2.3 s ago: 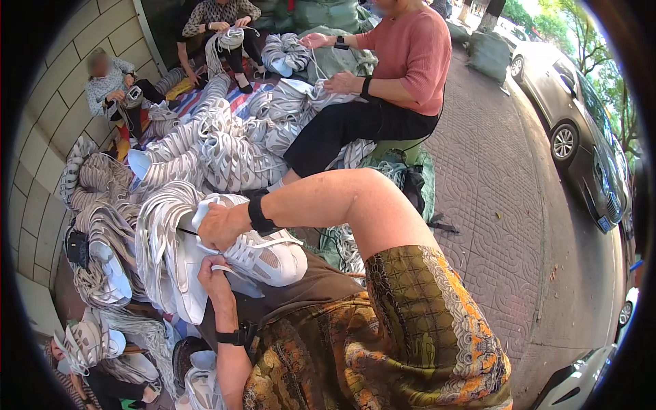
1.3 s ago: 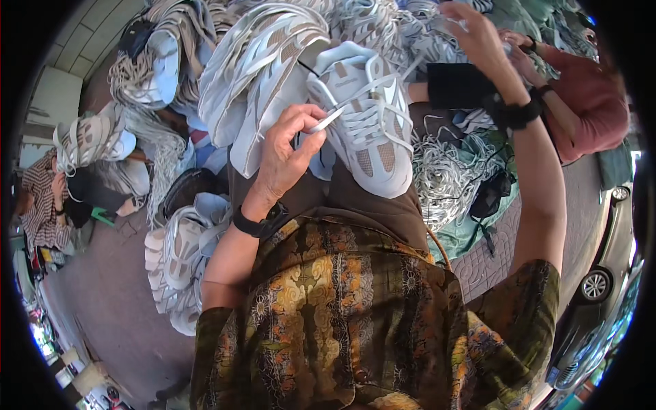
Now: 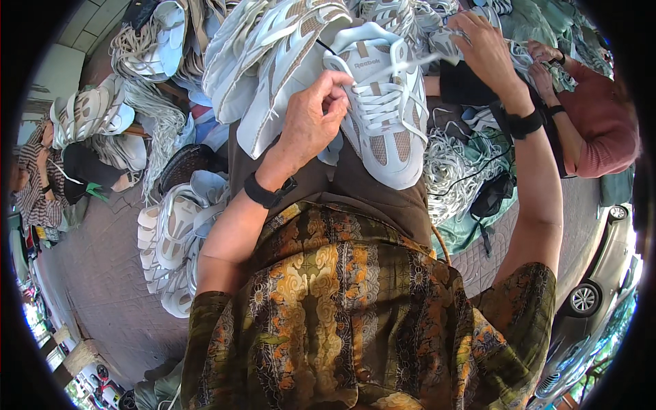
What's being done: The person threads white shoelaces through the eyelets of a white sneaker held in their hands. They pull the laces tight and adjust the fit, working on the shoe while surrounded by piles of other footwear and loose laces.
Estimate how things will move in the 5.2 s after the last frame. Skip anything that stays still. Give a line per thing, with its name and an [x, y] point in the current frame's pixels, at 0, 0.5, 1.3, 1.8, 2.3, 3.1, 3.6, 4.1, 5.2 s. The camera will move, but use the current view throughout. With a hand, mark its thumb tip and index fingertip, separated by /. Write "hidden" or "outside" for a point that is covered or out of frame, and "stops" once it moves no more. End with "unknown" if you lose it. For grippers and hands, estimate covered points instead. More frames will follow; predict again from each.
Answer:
white and beige sneaker upper: [382, 107] [385, 112] [371, 114] [376, 107] stops
white shoelace: [379, 94] [380, 102] [364, 98] [377, 96] [366, 97] [376, 101] [375, 90] stops
left hand: [345, 98]/[348, 88] [370, 67]/[373, 67] [357, 75]/[354, 85] [228, 198]/[236, 201] [125, 206]/[128, 203] [333, 129]/[330, 104] [323, 86]/[321, 81] [326, 111]/[328, 99] [298, 105]/[309, 101]
right hand: [455, 31]/[454, 23] [410, 95]/[397, 81] [389, 77]/[377, 72] [434, 54]/[417, 69] [398, 83]/[407, 86] [391, 75]/[394, 69] [402, 67]/[402, 57] [431, 73]/[426, 73] [530, 89]/[526, 85]

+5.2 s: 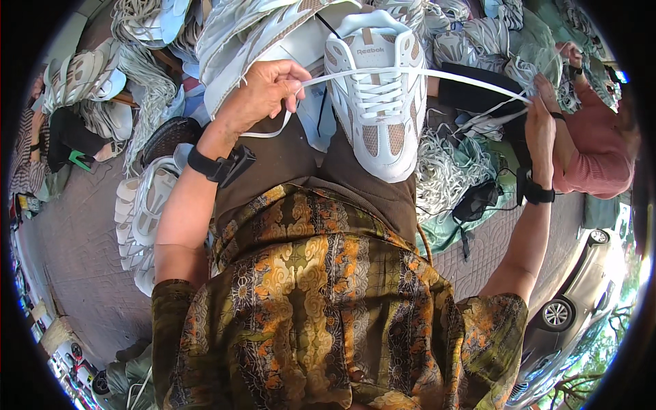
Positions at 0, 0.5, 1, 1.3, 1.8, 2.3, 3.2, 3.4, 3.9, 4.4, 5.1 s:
left hand: [297, 83]/[309, 81] [297, 90]/[302, 76] [228, 156]/[226, 159] [180, 169]/[178, 169] [147, 175]/[148, 174] [260, 161]/[265, 156] [342, 70]/[344, 64] [342, 72]/[348, 62] [345, 71]/[356, 56] [334, 76]/[340, 73] [333, 66]/[338, 65]
right hand: [532, 103]/[529, 99] [549, 152]/[547, 145] [547, 170]/[545, 160] [470, 100]/[464, 88] [423, 71]/[418, 64] [409, 64]/[413, 63] [411, 65]/[415, 66] [412, 66]/[416, 66] [413, 68]/[414, 65] [374, 51]/[370, 45] [399, 48]/[398, 41]

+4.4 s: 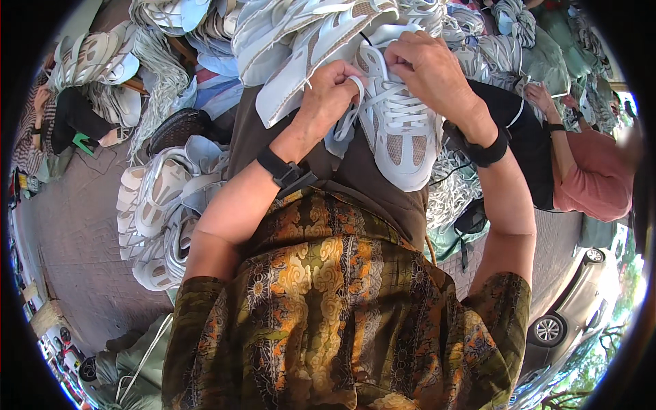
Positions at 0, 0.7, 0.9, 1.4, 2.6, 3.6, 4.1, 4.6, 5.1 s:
left hand: [358, 83]/[363, 80] [360, 73]/[364, 72] [361, 73]/[365, 71] [377, 95]/[372, 88] [375, 62]/[390, 53] [411, 72]/[411, 70] [414, 71]/[411, 66] [352, 111]/[345, 111] [156, 182]/[158, 185]
right hand: [399, 62]/[396, 56] [423, 61]/[423, 55] [519, 47]/[520, 42] [549, 63]/[548, 55] [458, 74]/[454, 62] [436, 84]/[433, 78] [452, 68]/[437, 73] [470, 64]/[446, 70] [454, 69]/[437, 76]

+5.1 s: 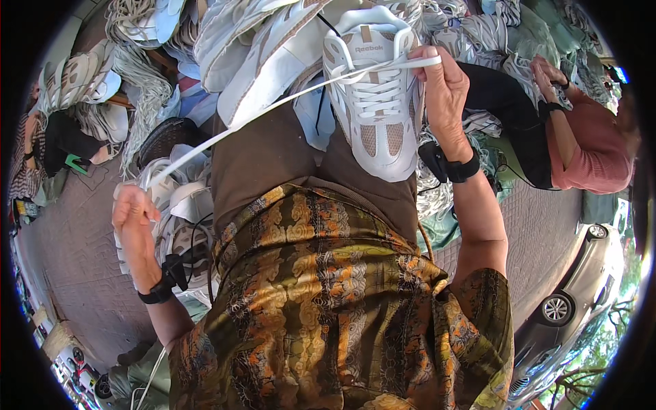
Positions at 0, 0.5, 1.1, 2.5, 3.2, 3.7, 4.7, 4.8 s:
left hand: [144, 193]/[147, 196] [284, 161]/[287, 129] [354, 59]/[349, 65] [352, 84]/[347, 77] [347, 70]/[351, 51] [345, 59]/[344, 42] [320, 70]/[329, 58] [319, 72]/[328, 59]
right hand: [432, 50]/[416, 59] [423, 63]/[424, 71] [421, 58]/[421, 72] [400, 57]/[400, 47] [427, 40]/[426, 36] [418, 67]/[419, 58] [414, 64]/[414, 63] [415, 66]/[414, 65]

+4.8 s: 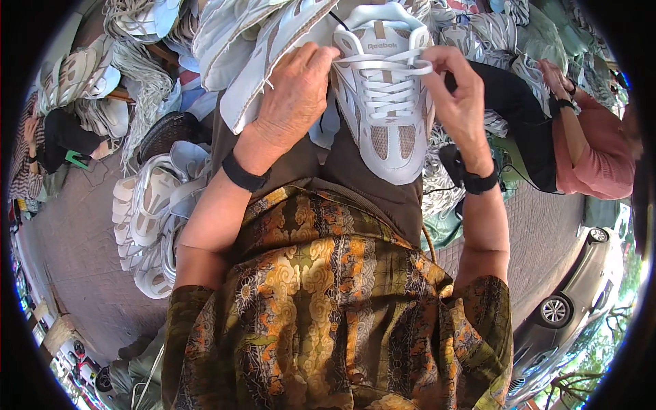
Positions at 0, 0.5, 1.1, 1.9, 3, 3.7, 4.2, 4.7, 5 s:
left hand: [324, 69]/[334, 56] [293, 66]/[292, 64] [302, 62]/[305, 69] [298, 57]/[299, 54] [245, 113]/[239, 113] [179, 162]/[177, 159] [288, 129]/[296, 122] [341, 53]/[340, 52] [345, 57]/[348, 51]
right hand: [426, 66]/[425, 65] [406, 53]/[405, 43] [446, 32]/[441, 20] [531, 74]/[531, 68] [444, 52]/[440, 49] [438, 57]/[427, 50] [425, 50]/[426, 49] stops

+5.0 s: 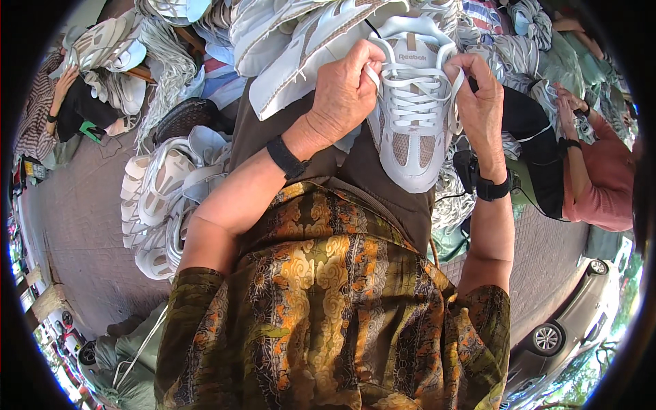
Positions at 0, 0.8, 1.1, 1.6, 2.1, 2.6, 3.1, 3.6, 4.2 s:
left hand: [374, 63]/[378, 58] [371, 65]/[372, 66] [375, 67]/[380, 68] [384, 63]/[381, 62] [374, 67]/[381, 63] [385, 73]/[397, 62] [387, 70]/[393, 60] [405, 51]/[413, 50] [427, 68]/[427, 64]
right hand: [449, 66]/[453, 65] [412, 54]/[408, 44] [402, 65]/[399, 59] [546, 52]/[546, 53] [436, 46]/[431, 36] [431, 52]/[427, 43] [484, 48]/[476, 49] [455, 79]/[452, 69] [445, 62]/[448, 68]

